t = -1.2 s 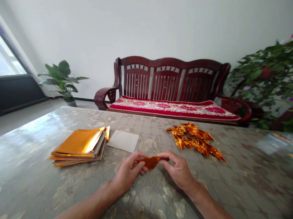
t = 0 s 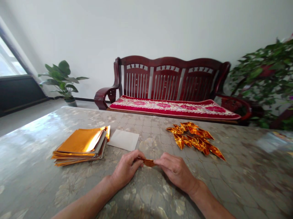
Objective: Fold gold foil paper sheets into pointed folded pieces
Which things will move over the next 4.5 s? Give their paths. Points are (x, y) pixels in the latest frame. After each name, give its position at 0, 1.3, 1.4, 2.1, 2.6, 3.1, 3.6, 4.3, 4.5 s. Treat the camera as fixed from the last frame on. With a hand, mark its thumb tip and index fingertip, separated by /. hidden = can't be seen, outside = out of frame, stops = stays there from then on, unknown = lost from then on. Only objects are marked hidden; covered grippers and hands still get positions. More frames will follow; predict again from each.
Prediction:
folded gold foil piece: (149, 163) (150, 163) (150, 164) (151, 166) (151, 167) (151, 167) (151, 171) (150, 168) (150, 169)
left hand: (142, 161)/(145, 161) (144, 163)/(148, 166) (145, 165)/(148, 166) (148, 169)/(152, 170) (148, 167)/(153, 169) (149, 168)/(153, 169) (151, 171)/(155, 174) (149, 167)/(152, 171) (150, 169)/(151, 172)
right hand: (160, 163)/(154, 163) (157, 167)/(156, 169) (157, 167)/(156, 170) (156, 169)/(151, 170) (155, 171)/(152, 172) (154, 172)/(150, 174) (155, 173)/(153, 179) (154, 169)/(153, 174) (153, 170)/(153, 175)

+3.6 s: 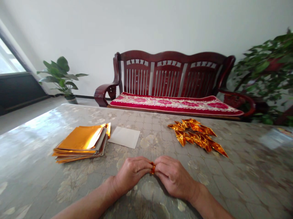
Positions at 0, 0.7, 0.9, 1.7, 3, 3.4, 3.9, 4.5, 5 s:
left hand: (152, 168)/(156, 171) (151, 164)/(153, 168) (151, 166)/(153, 169) (149, 163)/(151, 166) (151, 166)/(152, 171) (148, 167)/(151, 171) (150, 163)/(151, 166) (151, 165)/(152, 167) (151, 166)/(152, 169)
right hand: (156, 170)/(154, 176) (155, 166)/(155, 171) (154, 167)/(155, 172) (155, 165)/(153, 169) (157, 165)/(156, 172) (158, 167)/(156, 172) (156, 163)/(152, 166) (156, 164)/(151, 167) (156, 166)/(152, 171)

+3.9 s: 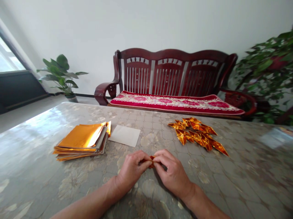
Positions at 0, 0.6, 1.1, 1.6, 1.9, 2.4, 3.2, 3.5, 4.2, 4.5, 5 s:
left hand: (150, 161)/(152, 164) (151, 163)/(152, 166) (152, 164)/(152, 168) (145, 157)/(149, 157) (146, 158)/(149, 159) (147, 160)/(151, 163) (149, 162)/(153, 167) (148, 162)/(152, 167) (142, 157)/(148, 160) (141, 158)/(147, 161) (144, 156)/(150, 158)
right hand: (157, 161)/(153, 164) (156, 163)/(151, 165) (156, 164)/(152, 169) (158, 163)/(150, 159) (158, 162)/(152, 160) (157, 163)/(149, 161) (157, 163)/(150, 163) (157, 162)/(150, 163) (157, 160)/(153, 160) (158, 160)/(154, 161) (158, 159)/(153, 156)

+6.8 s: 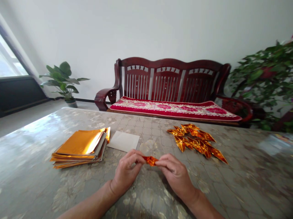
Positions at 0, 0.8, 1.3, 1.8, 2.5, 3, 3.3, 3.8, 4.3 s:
folded gold foil piece: (151, 161) (149, 153) (143, 159) (143, 159) (146, 162) (148, 166) (148, 164) (147, 163) (152, 166)
left hand: (141, 160)/(145, 164) (148, 160)/(148, 159) (148, 160)/(145, 147) (145, 160)/(141, 144) (149, 162)/(144, 145) (152, 167)/(147, 148) (151, 164)/(146, 146) (149, 164)/(145, 147) (156, 168)/(151, 150)
right hand: (160, 164)/(155, 165) (157, 162)/(154, 160) (158, 168)/(148, 164) (162, 170)/(152, 172) (162, 163)/(155, 158) (160, 162)/(155, 157) (160, 165)/(156, 160) (164, 162)/(161, 161) (168, 160)/(165, 158)

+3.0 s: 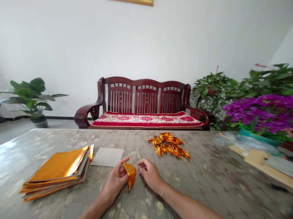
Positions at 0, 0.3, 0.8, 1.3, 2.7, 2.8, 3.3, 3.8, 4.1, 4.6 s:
folded gold foil piece: (131, 174) (131, 172) (129, 170) (134, 173) (138, 178) (138, 178) (138, 178) (138, 178) (141, 174) (141, 166)
left hand: (134, 173)/(130, 159) (133, 171)/(129, 157) (131, 171)/(128, 157) (138, 174)/(134, 160) (155, 153)/(152, 155) (154, 154)/(151, 156) (153, 154)/(152, 155) (128, 173)/(136, 164) (137, 169)/(139, 168) (136, 166)/(137, 167)
right hand: (142, 169)/(138, 166) (142, 172)/(138, 168) (145, 168)/(142, 168) (147, 165)/(145, 164) (169, 152)/(168, 150) (169, 152)/(167, 150) (168, 152)/(166, 150) (166, 152)/(164, 150) (164, 153)/(162, 152) (156, 168)/(149, 159)

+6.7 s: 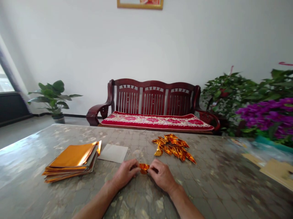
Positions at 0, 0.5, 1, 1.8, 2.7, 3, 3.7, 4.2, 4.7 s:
folded gold foil piece: (144, 168) (144, 165) (144, 167) (146, 163) (166, 151) (166, 151) (163, 150) stops
left hand: (140, 168)/(138, 171) (139, 167)/(138, 171) (141, 168)/(143, 172) (139, 166)/(145, 166) (139, 167)/(145, 167) (140, 167)/(145, 169) (140, 167)/(145, 170) (125, 154)/(124, 146) (125, 157)/(124, 152)
right hand: (150, 168)/(151, 174) (150, 166)/(150, 172) (147, 169)/(144, 172) (153, 166)/(148, 167) (169, 156)/(165, 153) (169, 157)/(164, 151) (170, 157)/(164, 151) (170, 156)/(163, 153) (158, 167)/(148, 165)

